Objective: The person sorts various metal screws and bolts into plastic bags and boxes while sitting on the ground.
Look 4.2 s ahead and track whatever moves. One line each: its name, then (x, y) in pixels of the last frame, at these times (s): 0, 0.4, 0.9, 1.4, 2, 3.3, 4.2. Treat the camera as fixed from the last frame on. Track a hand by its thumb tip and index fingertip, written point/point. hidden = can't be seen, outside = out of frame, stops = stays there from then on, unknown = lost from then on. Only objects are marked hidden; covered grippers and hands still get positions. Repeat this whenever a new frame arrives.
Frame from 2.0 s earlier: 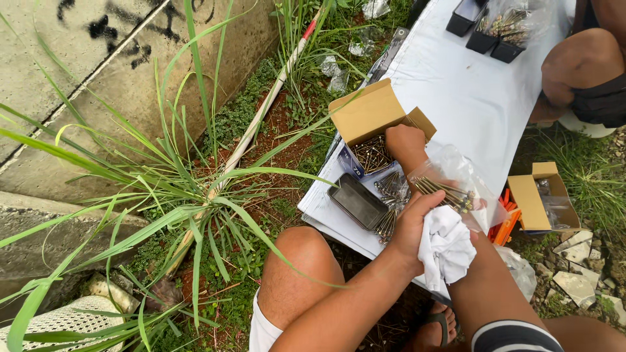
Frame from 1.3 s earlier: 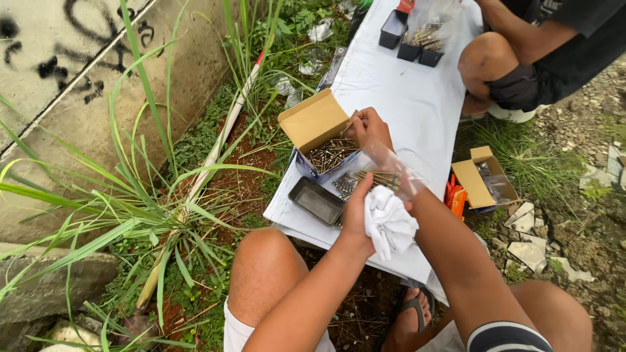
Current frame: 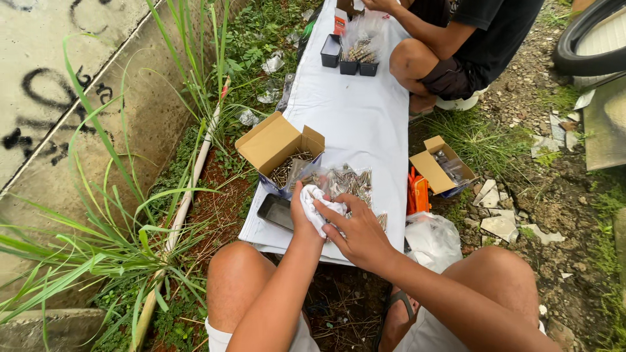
white cloth rag: (319, 206) (314, 207) (312, 207) (317, 206) (316, 207) (322, 207) (348, 223)
small clear bag filled with screws: (315, 180) (297, 169) (295, 169) (299, 173) (298, 173) (296, 172) (348, 187)
left hand: (302, 183)/(321, 198) (290, 181)/(318, 180) (286, 180)/(314, 178) (296, 184)/(320, 189) (293, 185)/(318, 184) (300, 185)/(313, 182) (334, 190)/(340, 193)
right hand: (326, 231)/(317, 210) (336, 225)/(338, 209) (344, 219)/(338, 225) (333, 234)/(330, 222) (342, 225)/(340, 217) (344, 224)/(340, 214) (372, 196)/(367, 190)

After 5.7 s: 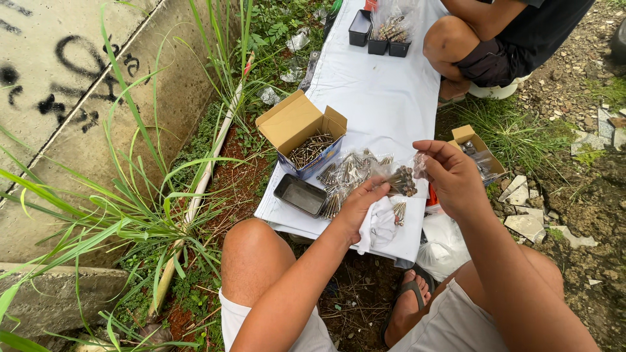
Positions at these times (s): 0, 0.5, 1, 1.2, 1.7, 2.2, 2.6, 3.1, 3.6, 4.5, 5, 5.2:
white cloth rag: (378, 223) (384, 236) (384, 229) (378, 230) (358, 224) (357, 224) (357, 217) (347, 216) (335, 204) (314, 191) (321, 205) (341, 234)
small clear bag filled with screws: (402, 181) (412, 191) (395, 179) (398, 181) (398, 195) (399, 197) (392, 196) (379, 183) (390, 158) (370, 145) stops
left hand: (387, 194)/(389, 186) (415, 214)/(415, 207) (402, 196)/(401, 199) (399, 194)/(395, 208) (385, 190)/(394, 181) (381, 192)/(389, 183) (374, 192)/(383, 178) (366, 177)/(380, 181) (325, 155)/(354, 163) (299, 158)/(310, 159) (324, 169)/(333, 174) (370, 201)/(376, 209)
right hand: (425, 169)/(418, 152) (427, 168)/(422, 155) (417, 170)/(405, 165) (419, 168)/(408, 167) (413, 179)/(399, 180) (408, 183)/(398, 180) (414, 188)/(393, 181) (393, 191)/(385, 184) (401, 173)/(396, 179) (372, 150)/(375, 157) (391, 148)/(396, 145) (399, 152)/(400, 146)

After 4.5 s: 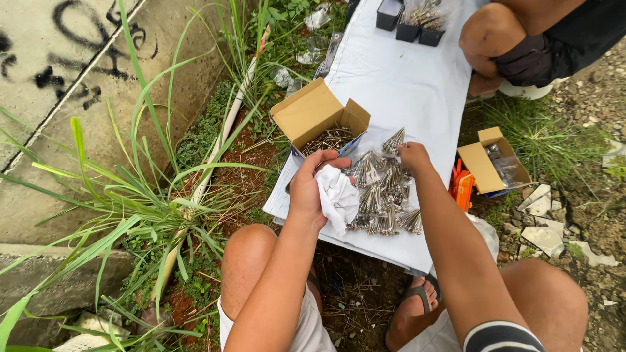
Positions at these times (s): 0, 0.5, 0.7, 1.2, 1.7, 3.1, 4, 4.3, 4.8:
white cloth rag: (337, 197) (344, 213) (365, 247) (375, 282) (387, 251) (337, 139) (306, 133) (296, 123) (297, 123)
left hand: (323, 159)/(336, 161) (351, 174)/(361, 179) (400, 214)/(404, 223) (418, 273)/(403, 267) (432, 240)/(418, 239) (315, 114)/(319, 118) (305, 125)/(298, 120) (287, 110)/(281, 116) (287, 109)/(286, 108)
right hand: (396, 149)/(398, 155) (419, 150)/(424, 146) (431, 157)/(431, 149) (423, 196)/(414, 184) (410, 164)/(403, 158) (356, 137)/(356, 133) (323, 148)/(317, 135) (332, 138)/(331, 129) (332, 144)/(332, 144)

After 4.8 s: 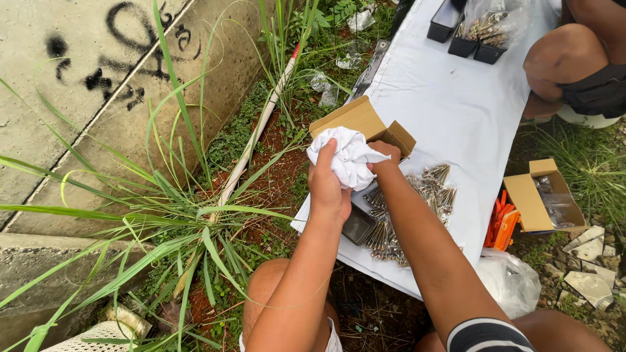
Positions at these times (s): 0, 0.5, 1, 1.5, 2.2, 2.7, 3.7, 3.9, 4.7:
white cloth rag: (346, 156) (332, 152) (391, 185) (384, 186) (382, 204) (378, 250) (377, 236) (390, 244) (404, 289)
pack of empty clear plastic bags: hidden hidden hidden hidden (530, 233) (400, 189) (381, 176) (397, 182) (367, 215)
left hand: (339, 144)/(334, 137) (326, 142)/(320, 135) (387, 174)/(381, 162) (382, 178)/(376, 165) (384, 208)/(389, 178) (399, 216)/(395, 224) (379, 193)/(382, 204) (386, 203)/(394, 220) (414, 257)/(413, 256)
right hand: (371, 165)/(371, 164) (398, 155)/(398, 151) (511, 270)/(508, 275) (492, 285)/(506, 282) (535, 217)/(543, 210) (425, 215)/(437, 187) (451, 222)/(442, 219) (444, 212)/(435, 201) (378, 212)/(373, 207)

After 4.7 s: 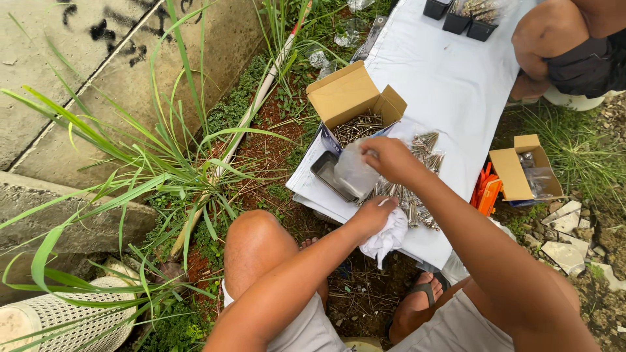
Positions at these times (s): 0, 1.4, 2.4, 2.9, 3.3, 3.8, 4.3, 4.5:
white cloth rag: (386, 235) (353, 233) (353, 228) (355, 219) (371, 204) (384, 206) (387, 212) (387, 211)
pack of empty clear plastic bags: (356, 169) (326, 168) (330, 165) (324, 157) stops
small empty clear bag: hidden hidden hidden hidden (403, 128) (418, 154) (402, 165) (403, 165)
left hand: (397, 204)/(396, 207) (366, 218)/(349, 203) (373, 212)/(356, 210) (374, 197)/(371, 195) (399, 172)/(391, 161) (405, 173)/(410, 175) (402, 181)/(403, 188) (402, 177)/(404, 192)
right hand: (365, 163)/(362, 159) (329, 162)/(333, 167) (329, 167)/(328, 164) (333, 134)/(335, 131) (430, 121)/(430, 115) (445, 149)/(441, 145) (402, 188)/(406, 183) (403, 187)/(403, 186)

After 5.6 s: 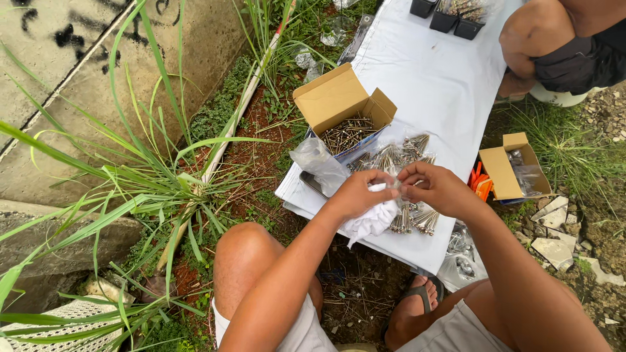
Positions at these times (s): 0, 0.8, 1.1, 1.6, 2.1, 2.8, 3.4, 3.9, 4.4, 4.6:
white cloth rag: (372, 220) (384, 227) (383, 238) (389, 222) (385, 191) (364, 178) (389, 192) (403, 201) stops
small empty clear bag: (388, 183) (385, 177) (383, 171) (380, 162) (377, 151) (350, 152) (401, 171) (424, 191) (427, 197) (425, 197)
long silver screw: hidden hidden hidden hidden (389, 166) (420, 164) (453, 160) (452, 177) (431, 186) hidden
left hand: (398, 199)/(394, 188) (395, 196)/(396, 196) (392, 201)/(391, 203) (388, 184)/(399, 187) (373, 163)/(384, 163) (346, 162)/(355, 166) (396, 168)/(398, 172) (416, 191)/(410, 186) (423, 194)/(418, 192) (419, 191)/(416, 190)
right hand: (405, 197)/(401, 185) (358, 131)/(360, 131) (342, 136)/(346, 139) (336, 133)/(337, 130) (395, 182)/(397, 172) (373, 210)/(370, 206) (484, 188)/(477, 177) (477, 183)/(475, 176) (439, 196)/(438, 189) (441, 196)/(442, 193)

